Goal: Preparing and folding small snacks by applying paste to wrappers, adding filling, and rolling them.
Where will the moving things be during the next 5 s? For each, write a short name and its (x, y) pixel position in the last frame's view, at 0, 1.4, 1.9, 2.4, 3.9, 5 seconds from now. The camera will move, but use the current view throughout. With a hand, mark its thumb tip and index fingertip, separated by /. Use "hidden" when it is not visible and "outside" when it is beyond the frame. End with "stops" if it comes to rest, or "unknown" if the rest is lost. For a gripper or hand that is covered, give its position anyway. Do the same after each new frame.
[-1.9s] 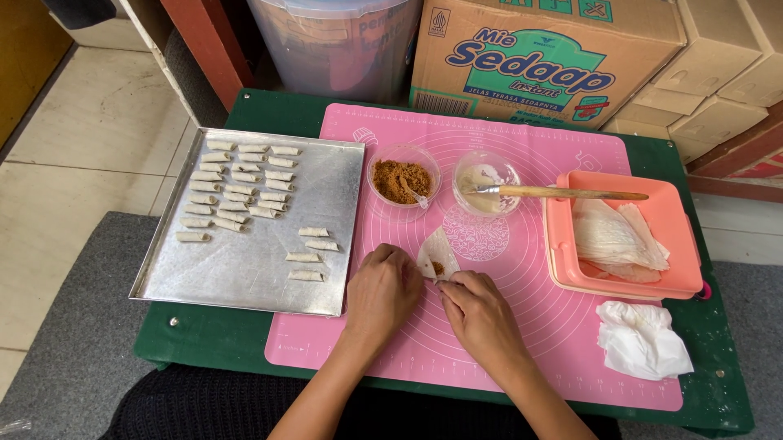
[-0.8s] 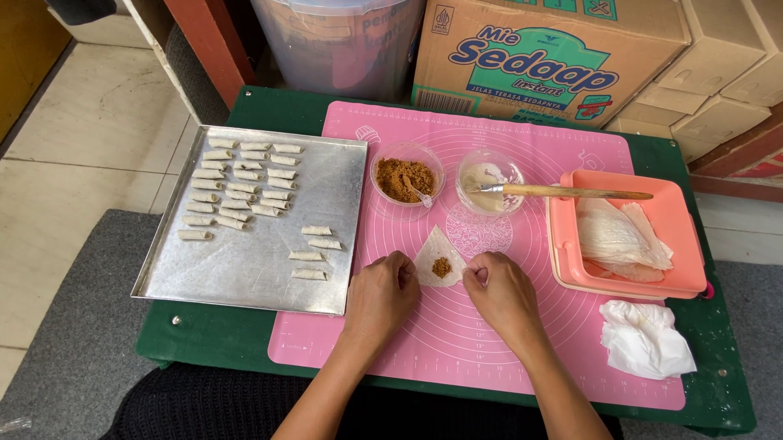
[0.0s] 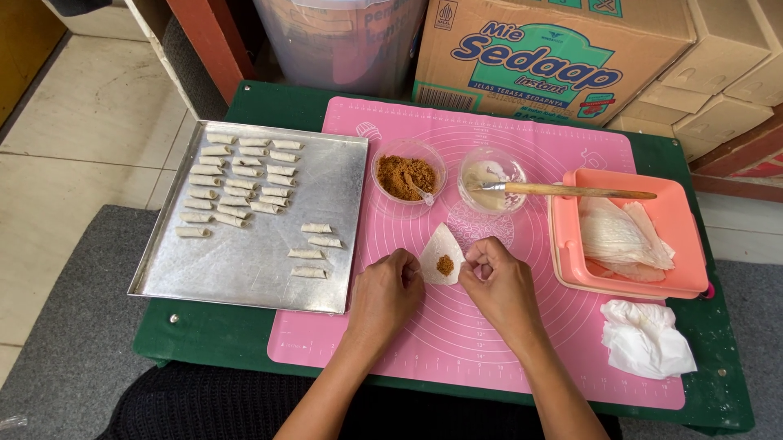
left hand: (413, 280)/(411, 275) (434, 270)/(441, 258) (438, 281)/(445, 273) (437, 283)/(443, 275) (434, 282)/(442, 275) (442, 277)/(437, 275)
right hand: (467, 270)/(471, 262) (471, 267)/(475, 260) (468, 268)/(471, 261) (455, 274)/(457, 263) (465, 281)/(452, 275) (449, 282)/(448, 274)

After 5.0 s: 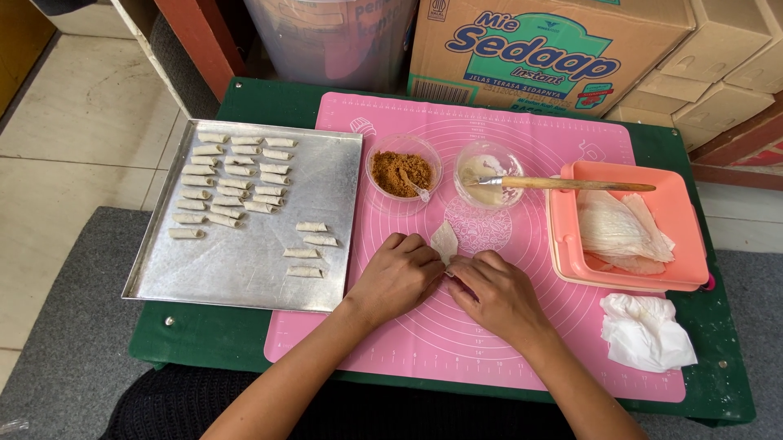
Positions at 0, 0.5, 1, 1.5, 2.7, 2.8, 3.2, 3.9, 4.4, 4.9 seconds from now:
left hand: (440, 274)/(435, 272) (437, 269)/(432, 266) (434, 265)/(434, 262) (439, 262)/(433, 261) (438, 253)/(434, 252) (438, 252)/(433, 253) (434, 259)/(432, 257) (436, 251)/(435, 254) stops
right hand: (447, 279)/(446, 272) (453, 266)/(452, 266) (454, 268)/(449, 267) (455, 263)/(453, 262) (455, 257)/(453, 255) (455, 257)/(452, 255) (457, 262)/(454, 264) (450, 257)/(450, 254) (449, 251)/(452, 252) (455, 254)/(457, 257)

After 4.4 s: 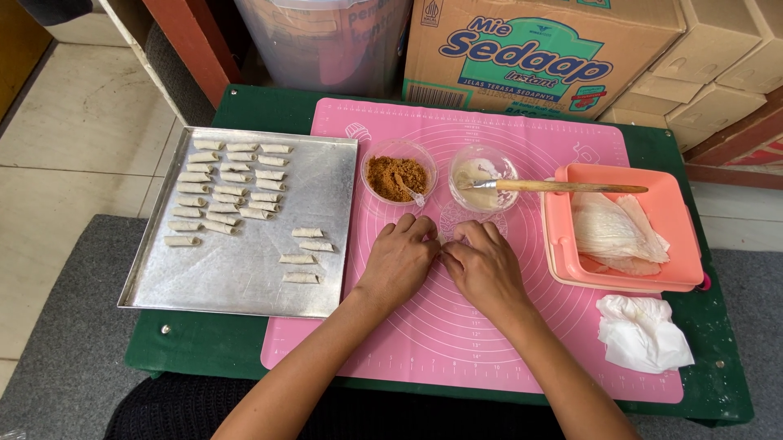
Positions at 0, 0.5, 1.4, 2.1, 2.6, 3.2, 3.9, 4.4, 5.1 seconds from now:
white pastry wrapper with filling: (440, 243) (442, 247) (440, 243) hidden hidden (339, 228) (312, 217) stops
left hand: (434, 250)/(432, 252) (433, 255)/(432, 258) (433, 250)/(432, 251) (428, 243)/(430, 243) (424, 245)/(429, 249) (331, 244)/(339, 234) (379, 245)/(396, 245) (583, 237)/(590, 238) (583, 223)/(587, 227)
right hand: (445, 255)/(448, 255) (450, 258)/(453, 260) (449, 252)/(450, 254) (447, 252)/(445, 247) (443, 253)/(446, 251) (354, 243)/(357, 237) (415, 248)/(411, 234) (617, 233)/(605, 230) (603, 248)/(601, 239)

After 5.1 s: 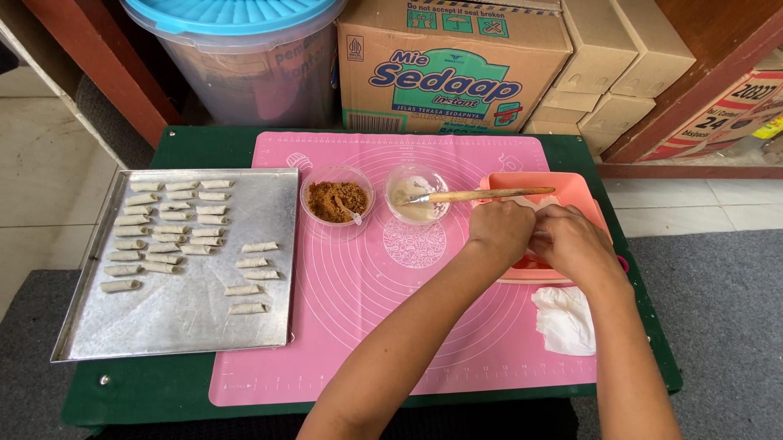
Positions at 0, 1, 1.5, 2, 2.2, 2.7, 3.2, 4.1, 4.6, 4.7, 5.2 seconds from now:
white pastry wrapper: (536, 210) (433, 250) (376, 270) (359, 279) (359, 279) (359, 279) (359, 279) (362, 271) (361, 272) stops
small clear plastic spoon: (350, 213) (350, 213) (350, 213) (349, 214) (349, 210) (341, 213) (345, 214) (398, 265) (399, 273) (398, 275) (397, 282)
left hand: (511, 225)/(516, 228) (409, 249)/(420, 243) (357, 298)/(369, 293) (315, 244)/(311, 219) (302, 226)/(298, 211) (304, 220)/(299, 203) (305, 220)/(302, 203) (354, 293)/(354, 285) stops
right hand: (529, 245)/(527, 237) (458, 249)/(451, 238) (407, 291)/(403, 292) (349, 230)/(365, 224) (355, 219)/(363, 221) (347, 219)/(351, 225) (359, 220)/(354, 225) (415, 266)/(413, 276) (415, 277)/(410, 280) (415, 277)/(410, 279) (419, 286)/(413, 284)

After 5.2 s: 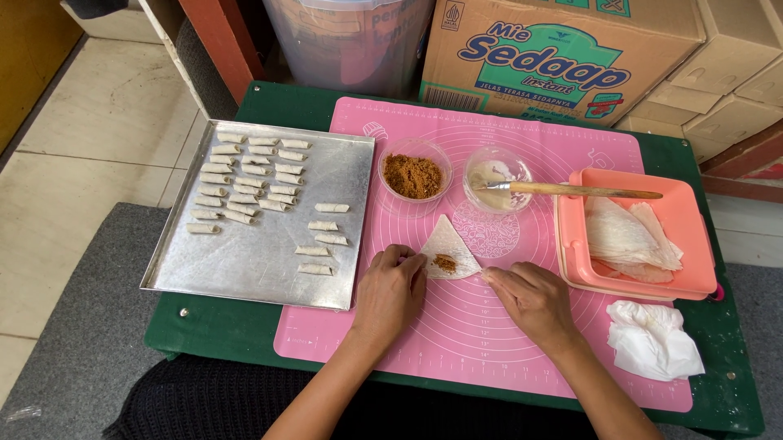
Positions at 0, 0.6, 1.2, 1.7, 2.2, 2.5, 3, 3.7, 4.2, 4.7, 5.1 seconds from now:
small clear plastic spoon: (467, 268) (469, 224) (434, 189) stops
wooden-handled brush: (571, 189) (571, 189) (571, 189) (573, 190) (551, 174) (577, 172) (587, 203) (540, 209) (545, 213) (546, 214) (546, 206)
left hand: (422, 274)/(423, 262) (421, 275)/(423, 264) (420, 275)/(423, 266) (452, 244)/(465, 211) (444, 225)/(465, 202) (458, 221)/(467, 217) (423, 253)/(424, 241) (414, 267)/(415, 256) stops
right hand: (491, 276)/(484, 273) (491, 237)/(487, 238) (455, 197)/(468, 191) (640, 172)/(653, 171) (559, 175)/(569, 157) (603, 164)/(604, 159) (627, 189)/(618, 195) (565, 197)/(564, 198) (572, 200)/(571, 202) (572, 200)/(571, 202) (571, 192)/(572, 193)

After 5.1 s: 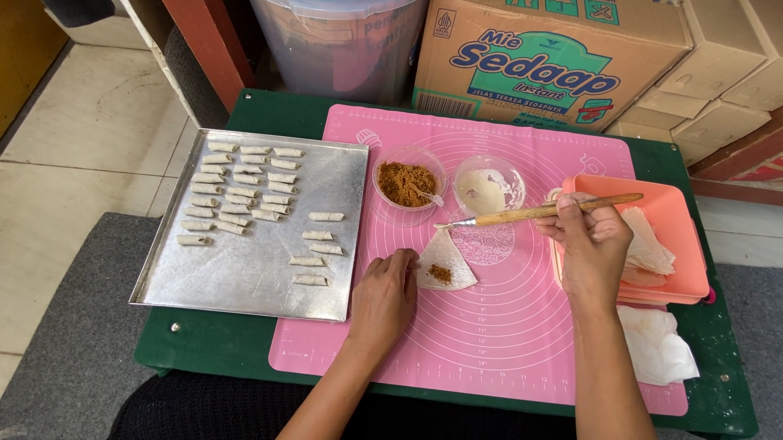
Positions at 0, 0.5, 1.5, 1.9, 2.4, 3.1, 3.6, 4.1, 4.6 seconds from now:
wooden-handled brush: (542, 211) (540, 215) (579, 195) (570, 194) stops
left hand: (410, 276)/(411, 264) (411, 275)/(412, 264) (410, 272)/(412, 261) (410, 273)/(411, 259) (408, 287)/(402, 272) (417, 281)/(411, 286) (444, 276)/(436, 280) (442, 280)/(442, 278) (436, 280)/(444, 274)
right hand: (566, 198)/(567, 199) (564, 203)/(564, 202) (604, 186)/(615, 179) (617, 195)/(634, 190) (666, 230)/(723, 223) (468, 300)/(465, 288) (464, 297)/(462, 285) (467, 296)/(461, 287) (467, 287)/(475, 284)

